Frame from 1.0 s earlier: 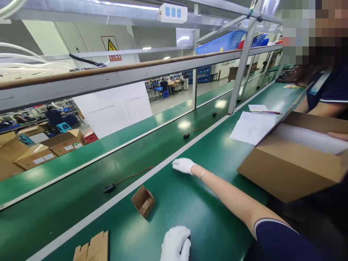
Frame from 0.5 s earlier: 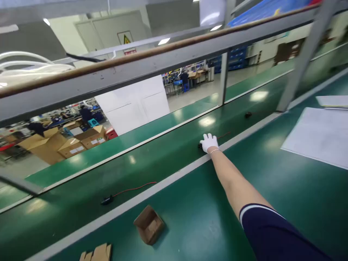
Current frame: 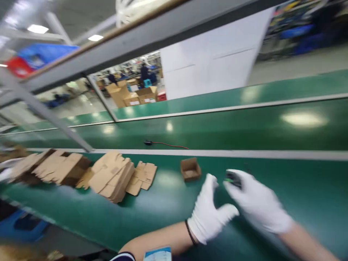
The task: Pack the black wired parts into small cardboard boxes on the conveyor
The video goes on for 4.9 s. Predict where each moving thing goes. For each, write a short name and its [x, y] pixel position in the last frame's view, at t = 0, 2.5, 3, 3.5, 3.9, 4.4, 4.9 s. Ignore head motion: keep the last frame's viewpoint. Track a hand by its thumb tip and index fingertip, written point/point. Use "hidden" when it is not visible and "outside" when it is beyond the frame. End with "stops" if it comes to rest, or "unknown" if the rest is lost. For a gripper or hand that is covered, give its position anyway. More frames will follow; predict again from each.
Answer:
black part with red wire: [234, 179] [223, 227] [208, 214] [196, 204] [192, 193] [193, 176] [186, 173]
left hand: [236, 211]/[214, 179] [223, 230]/[216, 190] unknown
right hand: [228, 188]/[225, 176] [221, 209]/[216, 211] [206, 203]/[205, 200] [192, 204]/[193, 195] [193, 192]/[194, 192] [195, 173]/[197, 172] [190, 171]/[192, 171]

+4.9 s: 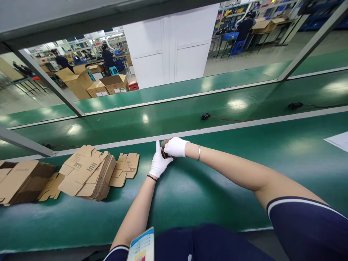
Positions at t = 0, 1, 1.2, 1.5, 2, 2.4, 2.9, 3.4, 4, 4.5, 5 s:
black part with red wire: [164, 153] [165, 154] [166, 154] [166, 154] [142, 129] [135, 129] hidden hidden hidden hidden hidden
small open cardboard box: [166, 147] [169, 147] [168, 148] [161, 150] [138, 123] [121, 126] stops
small foldable cardboard box: [125, 168] [125, 168] [125, 168] [125, 168] [125, 168] [138, 165] [135, 166] [139, 177] [152, 171] [161, 160] [158, 158]
left hand: [172, 158]/[156, 140] [170, 157]/[157, 141] [170, 158]/[157, 141] [170, 158]/[156, 140] [133, 157]/[126, 152] [136, 153]/[129, 152] [125, 153]/[131, 151] [129, 155]/[135, 156] [134, 148]/[137, 155] [157, 152]/[157, 150] [162, 164]/[149, 150]
right hand: [168, 151]/[169, 151] [168, 157]/[167, 155] [170, 156]/[167, 154] [175, 156]/[175, 153] [146, 130]/[147, 130] [149, 150]/[147, 148] [143, 155]/[142, 148] [146, 157]/[143, 154] [157, 152]/[151, 148] [166, 151]/[162, 150] [173, 152]/[168, 141]

